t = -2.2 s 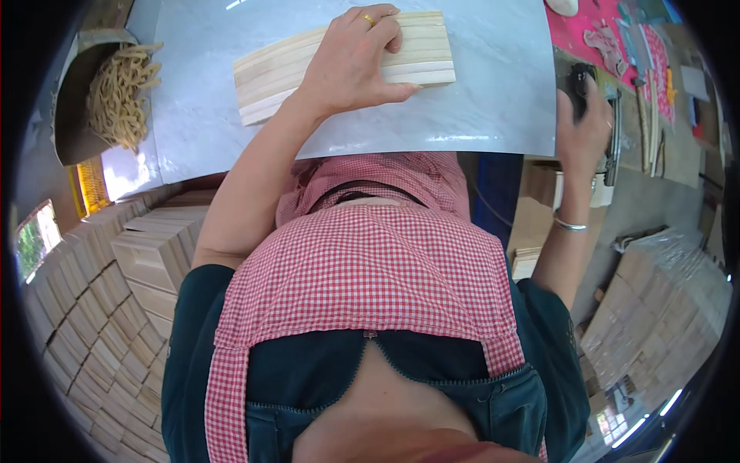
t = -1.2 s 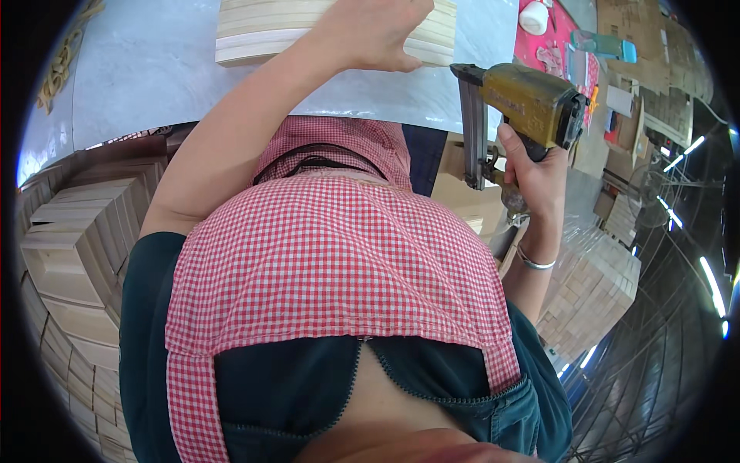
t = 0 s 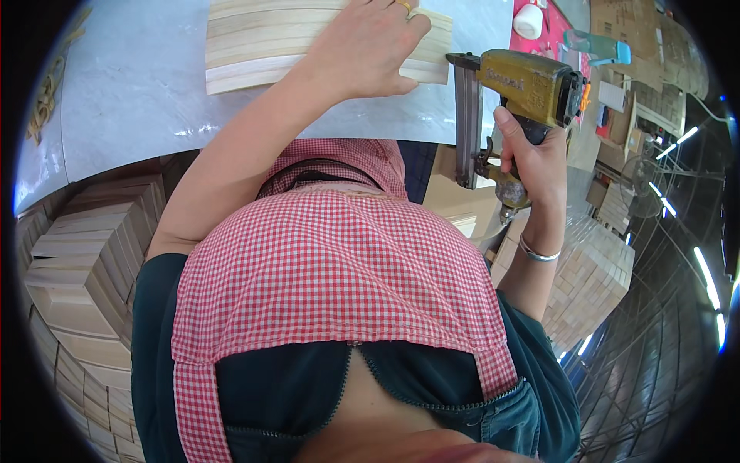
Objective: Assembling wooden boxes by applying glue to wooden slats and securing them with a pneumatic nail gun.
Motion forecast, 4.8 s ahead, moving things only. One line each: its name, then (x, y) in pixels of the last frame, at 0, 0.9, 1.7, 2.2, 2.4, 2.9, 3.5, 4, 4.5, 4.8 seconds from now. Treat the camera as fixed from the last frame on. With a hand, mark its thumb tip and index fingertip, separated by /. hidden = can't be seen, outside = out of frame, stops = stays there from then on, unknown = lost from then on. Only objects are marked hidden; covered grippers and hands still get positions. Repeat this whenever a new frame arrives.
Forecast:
wooden box with slatted bottom: (327, 44) (336, 47) (332, 34) (402, 37) (390, 36) (394, 38) (374, 35) (357, 28) (357, 21) (346, 25)
yellow pneumatic nail gun: (520, 102) (535, 59) (544, 135) (529, 146) (507, 133) (496, 122) (482, 125) (388, 119) (380, 102) (364, 64)
left hand: (415, 75)/(416, 32) (411, 73)/(419, 32) (238, 83)/(235, 30) (327, 60)/(329, 9) (317, 69)/(315, 20) (321, 78)/(315, 32) (301, 86)/(294, 38) (310, 82)/(304, 29) (310, 82)/(309, 15) (314, 76)/(309, 1)
right hand: (498, 115)/(502, 126) (509, 75)/(508, 79) (491, 123)/(497, 120) (497, 150)/(496, 154) (481, 142)/(485, 156) (472, 134)/(478, 146) (468, 133)/(472, 139) (386, 147)/(407, 133) (385, 132)/(406, 125) (377, 100)/(400, 84)

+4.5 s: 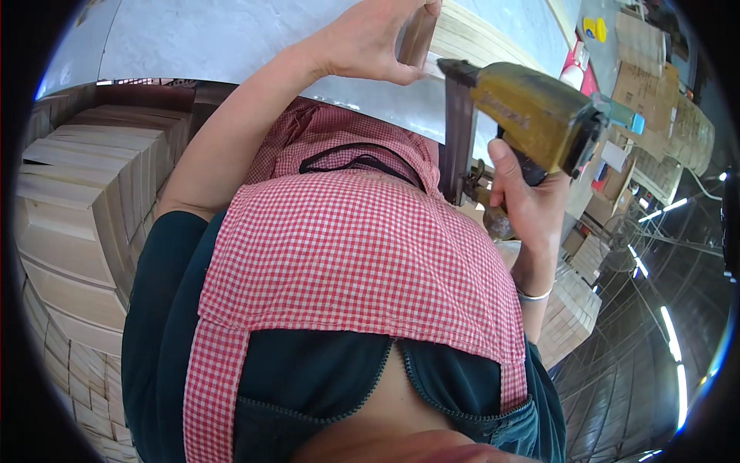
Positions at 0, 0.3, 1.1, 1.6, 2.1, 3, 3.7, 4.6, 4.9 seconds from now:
wooden box with slatted bottom: (476, 44) (468, 43) (464, 58) (464, 56) (463, 56) (483, 65) (480, 63) (494, 67) outside
yellow pneumatic nail gun: (526, 125) (526, 97) (549, 67) (548, 50) (547, 45) (575, 96) (580, 88) (565, 141) (549, 131)
left hand: (419, 76)/(434, 18) (424, 72)/(442, 7) (437, 29)/outside (436, 14)/(420, 8) (436, 12)/(419, 5) (462, 86)/(501, 41) (468, 86)/(501, 43) (466, 79)/(497, 35) outside
right hand: (494, 143)/(500, 142) (494, 116)/(504, 109) (521, 89)/(531, 87) (522, 72)/(529, 71) (522, 66)/(530, 74) (558, 105)/(557, 115) (566, 96)/(567, 111) (547, 153)/(557, 151) (539, 142)/(551, 141)

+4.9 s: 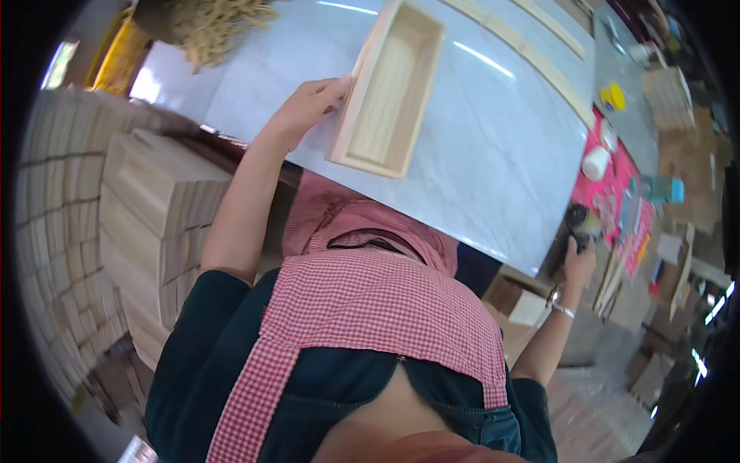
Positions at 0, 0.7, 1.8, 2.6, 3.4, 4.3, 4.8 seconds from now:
wooden box with slatted bottom: (388, 89) (253, 102) (142, 296) hidden hidden hidden hidden
notched wooden strip that folds into a frame: (526, 49) (526, 49) (526, 49) (500, 25) (495, 76) (479, 86) (423, 116)
left hand: (350, 82)/(354, 85) (236, 160)/(227, 124) (155, 319)/(149, 312) (243, 152)/(238, 127) outside (335, 66)/(358, 51) (374, 79)/(375, 49)
right hand: (573, 241)/(588, 238) (456, 142)/(459, 130) (453, 129)/(459, 119) (537, 79)/(543, 63) (572, 205)/(576, 197) (504, 175)/(502, 154) (425, 141)/(440, 139)

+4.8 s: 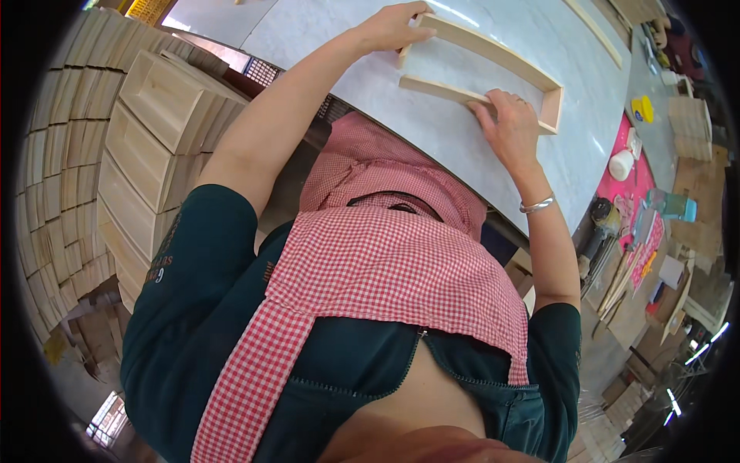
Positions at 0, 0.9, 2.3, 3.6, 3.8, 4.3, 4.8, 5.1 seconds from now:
notched wooden strip that folds into a frame: (483, 75) (483, 72) (482, 53) (469, 85) (478, 89) (479, 84) (482, 96) (483, 93)
tan rubber band: hidden hidden hidden hidden (425, 39) (446, 39) (455, 74) (486, 89)
left hand: (431, 37)/(434, 12) (419, 71)/(431, 25) (418, 80)/(442, 31) (404, 101)/(423, 32) (404, 101)/(416, 26) (406, 98)/(420, 27) (413, 92)/(427, 36) (403, 95)/(421, 36)
right hand: (474, 105)/(488, 106) (477, 98)/(493, 100) (433, 85)/(419, 65) (455, 22)/(460, 25) (428, 29)/(432, 30) (438, 37)/(441, 35) (394, 114)/(399, 110) (530, 161)/(530, 150)

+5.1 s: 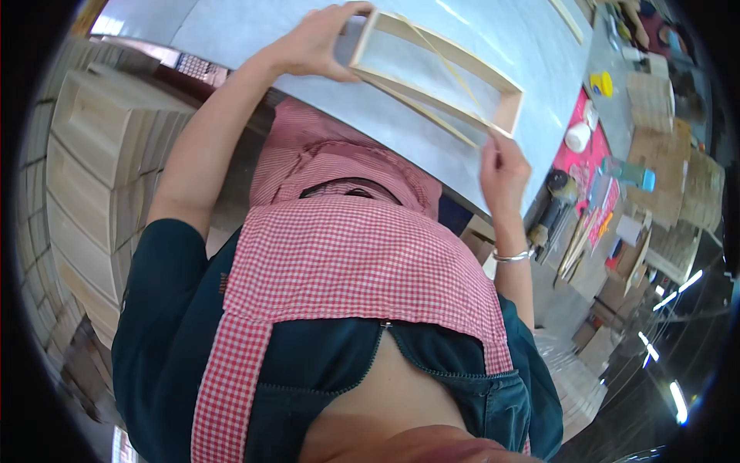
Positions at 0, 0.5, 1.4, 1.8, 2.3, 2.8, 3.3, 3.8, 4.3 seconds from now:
notched wooden strip that folds into a frame: (439, 73) (436, 77) (439, 76) (432, 78) (445, 83) (437, 86) (438, 87) (459, 78) (439, 74)
tan rubber band: (442, 67) (425, 102) (421, 100) (422, 101) (455, 84) (432, 113) (432, 113) (473, 79) (436, 99)
left hand: (352, 78)/(374, 13) (351, 77)/(370, 13) (352, 57)/(352, 52) (341, 53)/(346, 40) (351, 19)/(348, 21) (360, 55)/(362, 40) (357, 59)/(361, 50) (369, 29)/(370, 20) (355, 59)/(361, 45)
right hand: (489, 143)/(489, 132) (513, 126)/(519, 108) (516, 116)/(514, 108) (508, 114)/(510, 107) (544, 151)/(527, 139) (524, 144)/(506, 136) (505, 156)/(501, 142) (534, 151)/(535, 133) (527, 141)/(534, 129)

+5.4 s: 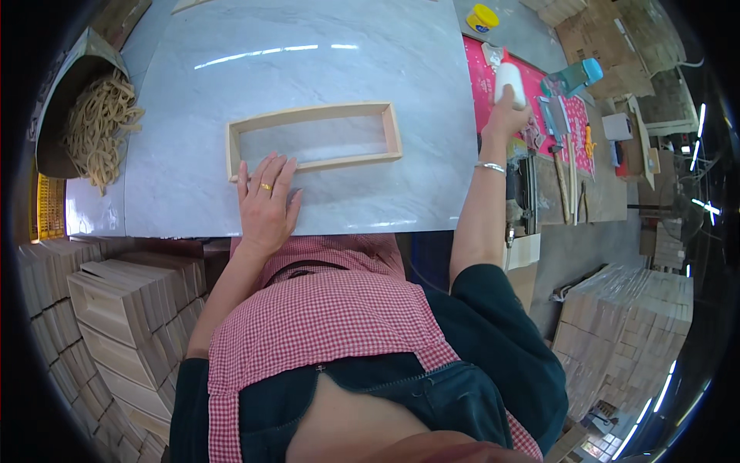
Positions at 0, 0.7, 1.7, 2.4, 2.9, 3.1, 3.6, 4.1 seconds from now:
white glue bottle with red nozzle: (509, 87) (290, 159) (271, 124) (324, 107) (387, 107) (411, 110) (449, 117) (460, 153)
left hand: (296, 193)/(293, 161) (310, 201)/(303, 175) (310, 200)/(303, 183) (307, 201)/(301, 188) stops
right hand: (509, 87)/(517, 96) (312, 149)/(330, 118) (282, 114)/(310, 92) (336, 93)/(365, 85) (399, 96)/(424, 95) (426, 99)/(443, 100) (462, 107)/(476, 111) (474, 140)/(487, 142)

